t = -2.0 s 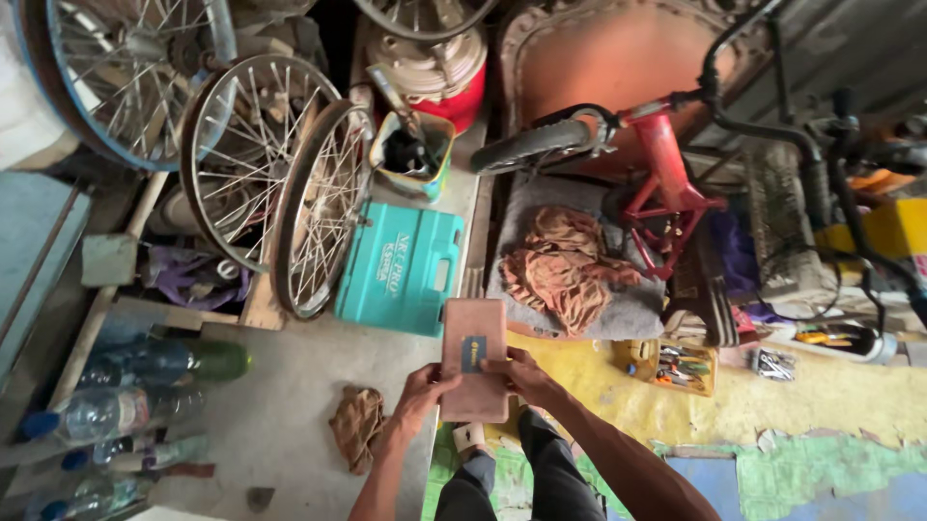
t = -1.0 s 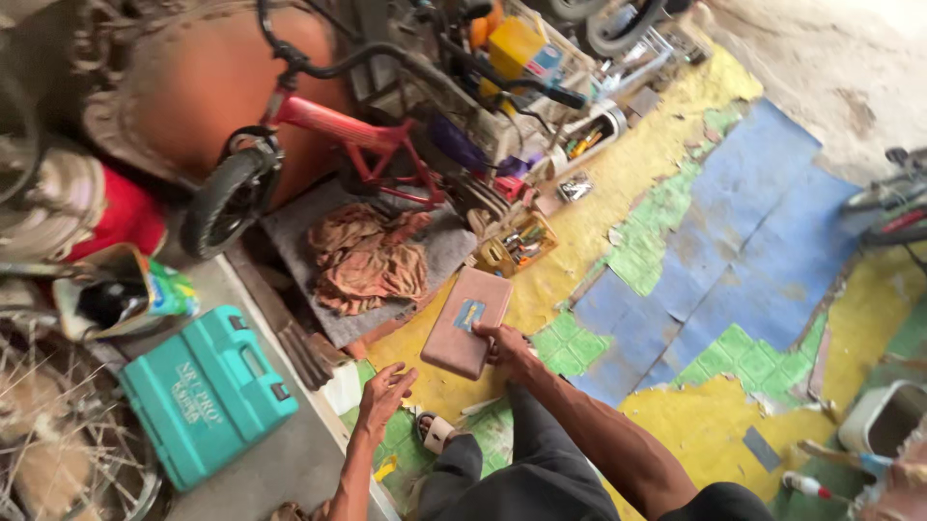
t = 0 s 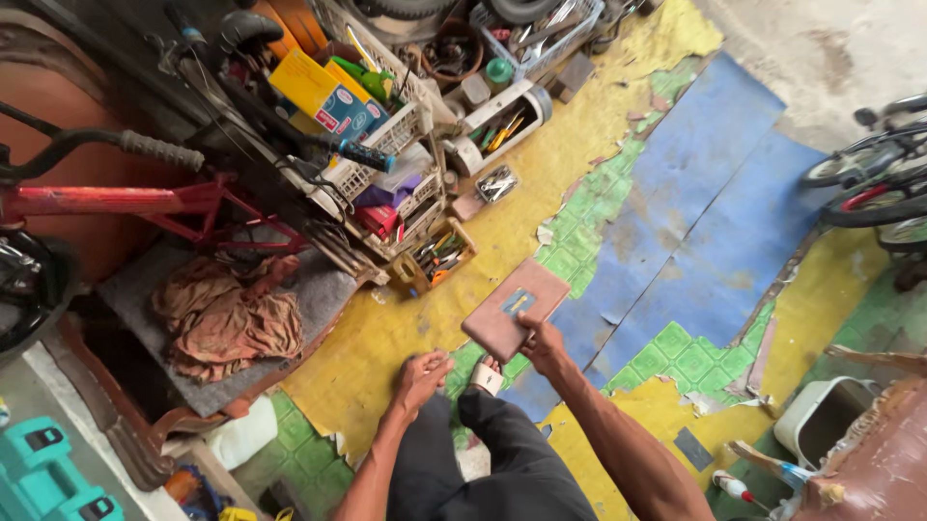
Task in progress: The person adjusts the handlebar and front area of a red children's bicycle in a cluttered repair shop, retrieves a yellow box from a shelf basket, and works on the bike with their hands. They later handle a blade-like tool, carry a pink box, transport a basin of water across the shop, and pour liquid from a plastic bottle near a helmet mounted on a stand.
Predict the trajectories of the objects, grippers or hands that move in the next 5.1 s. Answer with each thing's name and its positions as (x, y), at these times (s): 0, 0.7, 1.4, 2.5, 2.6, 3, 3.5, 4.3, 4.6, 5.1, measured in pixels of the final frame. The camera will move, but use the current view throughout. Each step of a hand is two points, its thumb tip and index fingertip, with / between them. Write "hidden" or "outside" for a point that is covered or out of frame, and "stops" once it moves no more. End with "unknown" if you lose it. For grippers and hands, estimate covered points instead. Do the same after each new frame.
pink plastic case: (516, 308) (474, 287) (448, 259) (432, 248) (432, 248) (432, 248) (432, 248) hidden hidden hidden
left hand: (457, 354)/(450, 348) (439, 352)/(434, 351) (435, 339)/(430, 339) (415, 343)/(410, 346) (393, 346)/(386, 347) (281, 422)/(286, 419) outside outside outside (174, 496)/(163, 493)
right hand: (515, 307)/(515, 311) (474, 289)/(477, 290) (445, 260)/(449, 262) (405, 347)/(405, 342) (382, 355)/(380, 350) (296, 405)/(297, 390) (168, 501)/(170, 485) (187, 477)/(188, 457) (220, 434)/(228, 417) (200, 464)/(211, 448)

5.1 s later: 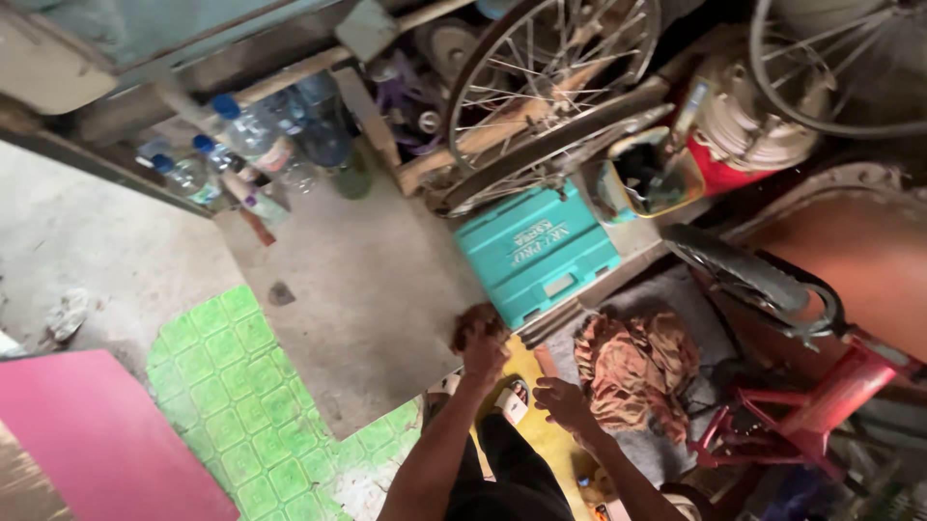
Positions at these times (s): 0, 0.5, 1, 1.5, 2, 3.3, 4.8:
small brown rag: (478, 329) (502, 383) (473, 366) (511, 372) (571, 382) (630, 238) (630, 266)
left hand: (504, 352)/(507, 340) (508, 365)/(513, 366) (483, 345)/(473, 346) (485, 363)/(472, 368) (469, 387)/(462, 390) (482, 390)/(479, 375) (521, 422)/(517, 394)
right hand: (532, 388)/(533, 378) (500, 350)/(505, 343) (470, 352)/(480, 326) (506, 365)/(515, 345) (569, 356)/(577, 357) (610, 222)/(610, 213) (608, 482)/(622, 485)

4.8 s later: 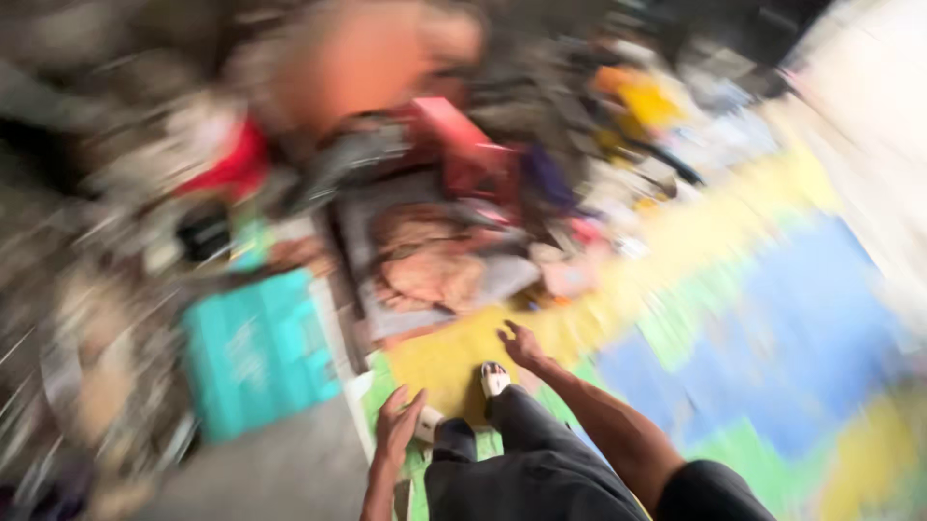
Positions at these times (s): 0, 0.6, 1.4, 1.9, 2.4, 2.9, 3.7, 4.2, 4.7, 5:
white plastic basin with handles: hidden outside outside outside outside hidden hidden hidden (818, 505) (810, 498)
left hand: (425, 388)/(408, 380) (580, 407)/(558, 394) (830, 464)/(803, 442) outside/(909, 471) outside outside/(898, 510) outside (839, 510)/(841, 520) (812, 465)/(808, 464) (803, 452)/(800, 451)
right hand: (485, 321)/(495, 305) (659, 412)/(660, 407) outside outside outside outside outside outside (782, 496)/(779, 500) (773, 485)/(771, 488)

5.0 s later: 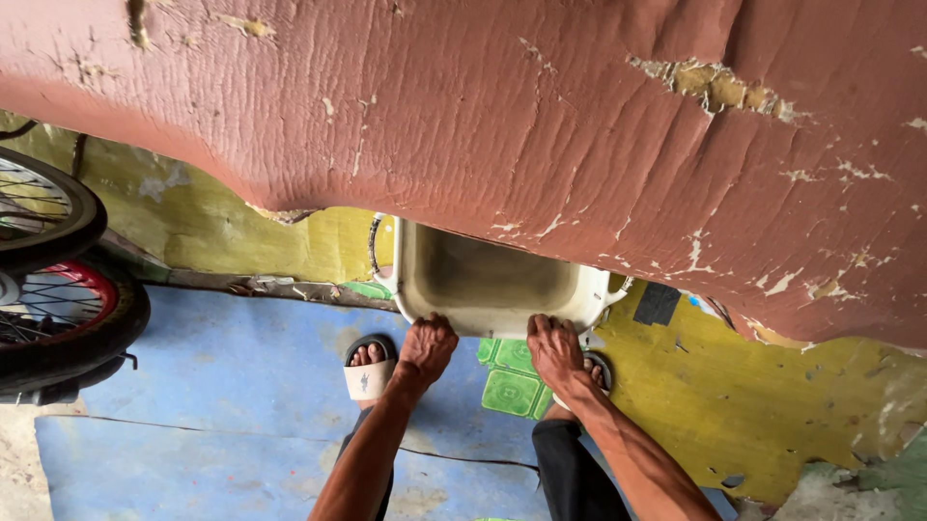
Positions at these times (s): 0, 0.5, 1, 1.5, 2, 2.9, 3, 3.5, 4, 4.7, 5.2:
white plastic basin with handles: (497, 284) (496, 285) (499, 288) (498, 314) (521, 450) outside outside outside outside outside outside
left hand: (444, 340)/(443, 338) (422, 271)/(407, 248) (409, 235)/(397, 228) (401, 275)/(389, 264) (418, 382)/(408, 363) outside outside outside outside outside outside
right hand: (537, 337)/(537, 322) (584, 287)/(610, 262) (592, 254)/(607, 240) (590, 310)/(608, 307) (626, 464)/(642, 461) outside outside outside outside outside outside

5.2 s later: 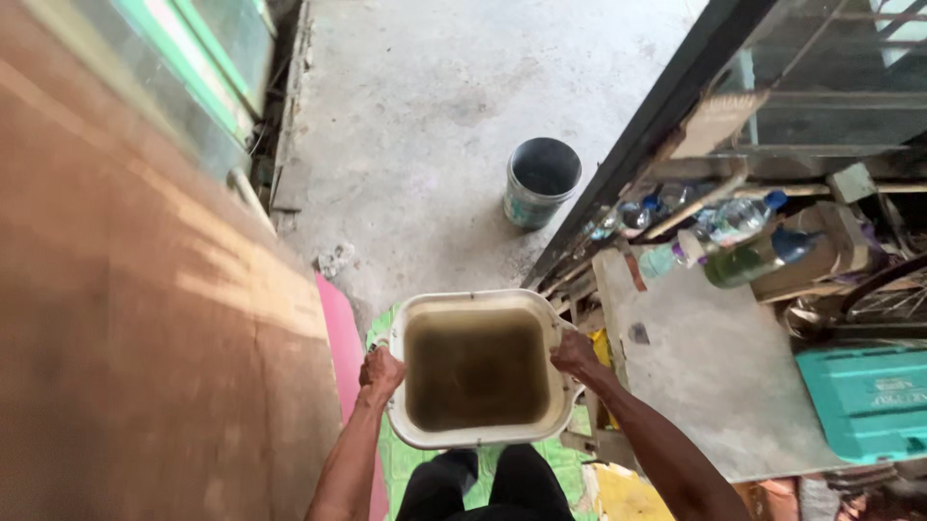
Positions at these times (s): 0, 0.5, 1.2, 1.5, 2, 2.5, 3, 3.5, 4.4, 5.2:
white plastic basin with handles: (477, 368) (441, 233) (447, 122) (463, 90) (514, 46) outside outside (705, 27) (698, 155) (682, 213)
left hand: (409, 354)/(392, 352) (365, 234)/(359, 229) (387, 117)/(383, 117) (410, 75)/(408, 77) (470, 29)/(466, 31) outside outside (728, 20)/(729, 19) (731, 163)/(740, 171) (714, 229)/(720, 230)
right hand: (545, 346)/(553, 335) (503, 222)/(515, 220) (509, 135)/(519, 141) (520, 114)/(528, 123) (560, 78)/(567, 88) (596, 56)/(602, 71) (642, 58)/(644, 74) (670, 90)/(668, 105) (648, 181)/(638, 185) (641, 232)/(630, 238)

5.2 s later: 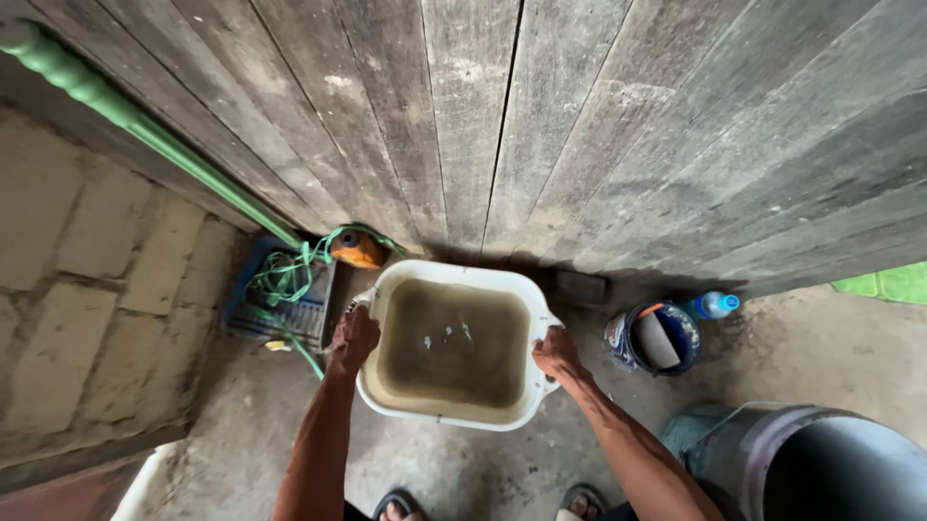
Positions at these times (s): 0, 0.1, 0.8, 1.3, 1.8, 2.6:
white plastic basin with handles: (456, 344) (456, 338) (461, 326) (471, 325) stops
left hand: (382, 311)/(372, 307) (382, 306)/(373, 302) (391, 307)/(378, 299) (396, 323)/(379, 301) (492, 396)/(474, 369) unknown
right hand: (529, 337)/(545, 336) (528, 331)/(546, 327) (564, 317)/(572, 332) (523, 367)/(538, 358) (563, 414)/(588, 416) unknown

